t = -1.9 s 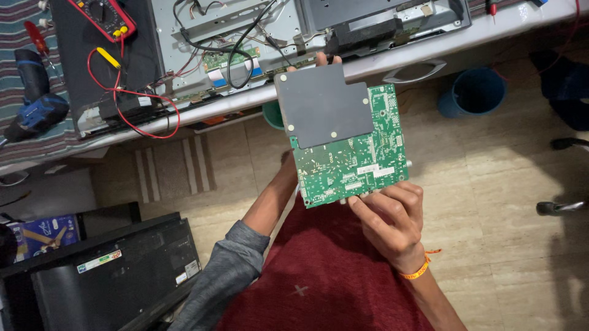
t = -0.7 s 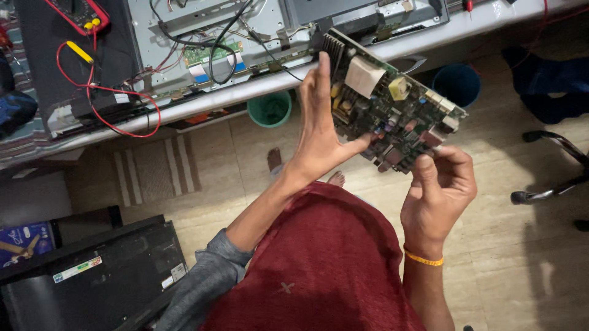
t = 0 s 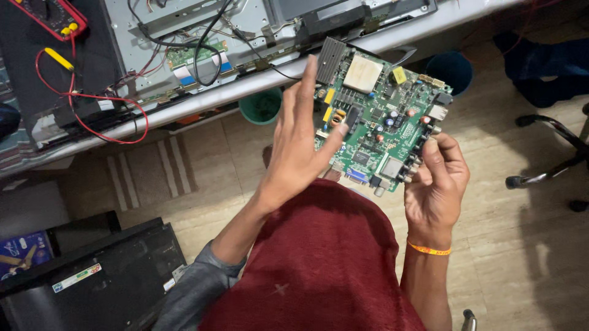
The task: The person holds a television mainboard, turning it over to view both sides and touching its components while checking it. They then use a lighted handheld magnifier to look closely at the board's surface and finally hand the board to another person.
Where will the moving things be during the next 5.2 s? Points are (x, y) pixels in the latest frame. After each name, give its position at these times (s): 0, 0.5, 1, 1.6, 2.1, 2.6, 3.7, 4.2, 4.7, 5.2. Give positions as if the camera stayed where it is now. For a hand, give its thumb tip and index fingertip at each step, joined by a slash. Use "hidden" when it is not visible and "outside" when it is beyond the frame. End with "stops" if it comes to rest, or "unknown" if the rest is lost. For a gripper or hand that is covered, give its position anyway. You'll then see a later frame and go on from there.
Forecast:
green television mainboard: (377, 117) (397, 111) (404, 110) (392, 109) (368, 111) (347, 108) (331, 116) (318, 106) (404, 111) (522, 139)
left hand: (345, 128)/(304, 62) (368, 95)/(343, 41) (377, 97)/(350, 50) (375, 113)/(345, 67) (357, 125)/(326, 68) (322, 113)/(295, 65) (357, 140)/(308, 61) (337, 95)/(288, 11) (413, 129)/(372, 28) (445, 124)/(435, 57)
right hand: (431, 147)/(433, 141) (460, 126)/(455, 121) (464, 121)/(465, 121) (436, 122)/(447, 123) (397, 133)/(415, 131) (376, 137)/(394, 133) (341, 184)/(340, 184) (325, 177)/(322, 179) (422, 190)/(449, 194) (583, 181)/(582, 175)

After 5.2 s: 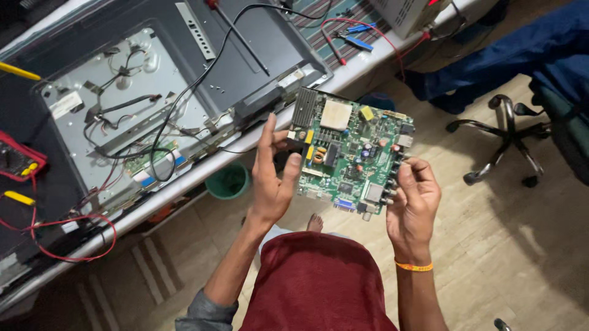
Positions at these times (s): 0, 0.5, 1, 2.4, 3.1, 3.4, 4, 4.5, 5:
green television mainboard: (352, 151) (357, 151) (363, 154) (355, 154) (360, 153) (359, 153) (360, 157) (353, 163) (347, 168)
left hand: (297, 156)/(269, 116) (290, 148)/(282, 114) (290, 147)/(290, 120) (283, 161)/(281, 123) (275, 152)/(292, 130) (276, 151)/(293, 131) (277, 156)/(290, 134) (284, 165)/(286, 137) (276, 176)/(275, 146)
right hand: (407, 166)/(406, 162) (420, 164)/(417, 161) (437, 162)/(429, 157) (418, 161)/(406, 155) (424, 159)/(422, 154) (423, 153)/(418, 150) (426, 157)/(421, 154) (420, 167)/(417, 163) (412, 177)/(414, 171)

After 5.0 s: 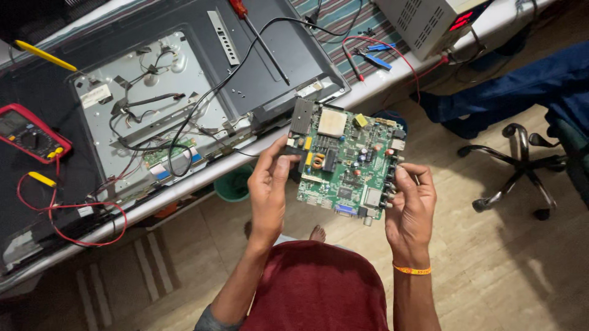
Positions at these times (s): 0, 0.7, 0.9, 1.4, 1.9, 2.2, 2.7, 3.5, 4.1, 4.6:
green television mainboard: (347, 159) (339, 162) (342, 162) (351, 170) (354, 164) (343, 160) (327, 173) (332, 179) (337, 165) (340, 157)
left hand: (287, 159)/(288, 136) (283, 162)/(281, 145) (295, 172)/(289, 162) (326, 193)/(321, 182) (310, 176)/(305, 166) (288, 161)/(282, 150) (270, 162)/(270, 154) (302, 190)/(288, 152) (307, 174)/(294, 143) (310, 167)/(288, 127)
right hand: (403, 172)/(405, 168) (394, 172)/(396, 168) (391, 168)/(389, 163) (377, 164)/(383, 155) (385, 167)/(398, 155) (386, 170)/(396, 159) (385, 171)/(382, 170) (365, 181)/(373, 187) (362, 180)/(374, 183) (364, 174)/(377, 176)

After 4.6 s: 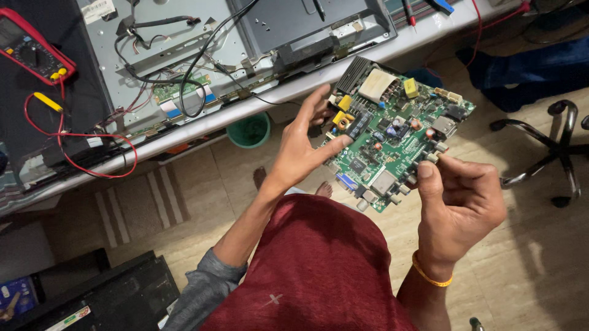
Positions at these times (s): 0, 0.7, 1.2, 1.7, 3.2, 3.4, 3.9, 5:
green television mainboard: (393, 135) (393, 148) (396, 156) (382, 138) (328, 164) (334, 172) (346, 179) (372, 192)
left hand: (349, 142)/(327, 86) (342, 158)/(317, 120) (344, 164)/(322, 132) (313, 160)/(307, 92) (300, 135)/(318, 117) (335, 145)/(337, 124) (354, 160)/(354, 129) (386, 173)/(384, 144)
right hand: (425, 163)/(441, 169) (422, 204)/(448, 201) (426, 211)/(454, 207) (438, 175)/(444, 179) (347, 206)/(358, 198) (333, 217)/(348, 187) (344, 231)/(356, 180) (374, 213)/(377, 186)

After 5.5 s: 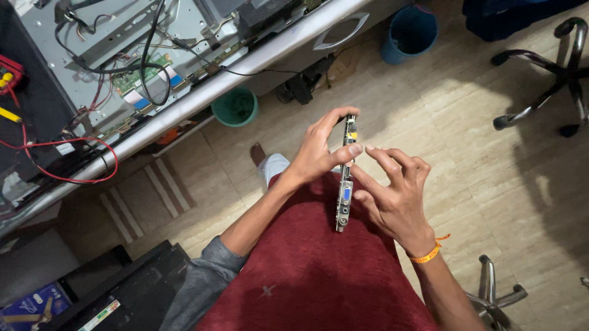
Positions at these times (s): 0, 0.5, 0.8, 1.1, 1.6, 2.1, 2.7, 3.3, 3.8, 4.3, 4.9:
green television mainboard: (347, 173) (349, 173) (349, 173) (346, 172) (348, 170) (348, 170) (343, 159) (327, 151) (322, 161) (327, 163) (330, 163)
left hand: (357, 148)/(355, 112) (361, 148)/(358, 111) (361, 150)/(358, 110) (360, 152)/(357, 111) (360, 148)/(357, 108) (360, 147)/(356, 108) (346, 126)/(350, 102) (316, 120)/(338, 93) (326, 146)/(335, 100) (330, 148)/(339, 104) (334, 147)/(343, 103)
right hand: (351, 191)/(349, 165) (351, 191)/(352, 165) (353, 190)/(353, 168) (353, 188)/(350, 167) (356, 184)/(351, 160) (356, 177)/(352, 156) (366, 176)/(360, 161) (345, 162)/(345, 154) (332, 151)/(344, 149) (333, 155)/(347, 151) (337, 153)/(351, 150)

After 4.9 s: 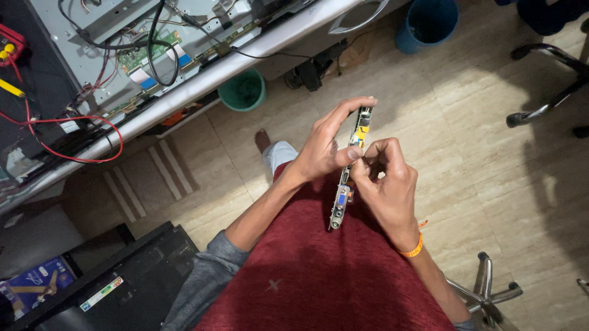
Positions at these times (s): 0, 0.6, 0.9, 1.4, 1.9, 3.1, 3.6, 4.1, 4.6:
green television mainboard: (351, 168) (318, 153) (299, 157) (289, 151) (294, 154) (299, 155) (301, 152) (302, 145) (303, 142)
left hand: (357, 153)/(368, 103) (279, 116)/(310, 93) (249, 127)/(281, 106) (226, 122)/(266, 95) (217, 126)/(269, 92) (231, 123)/(276, 93) (231, 118)/(278, 88) (245, 110)/(285, 75) (243, 105)/(282, 72)
right hand: (356, 157)/(372, 155) (357, 166)/(363, 153) (338, 170)/(339, 156) (334, 167)/(334, 151) (342, 170)/(345, 149) (355, 164)/(348, 154) (353, 163)/(349, 150) (343, 183)/(349, 154) (343, 183)/(349, 154)

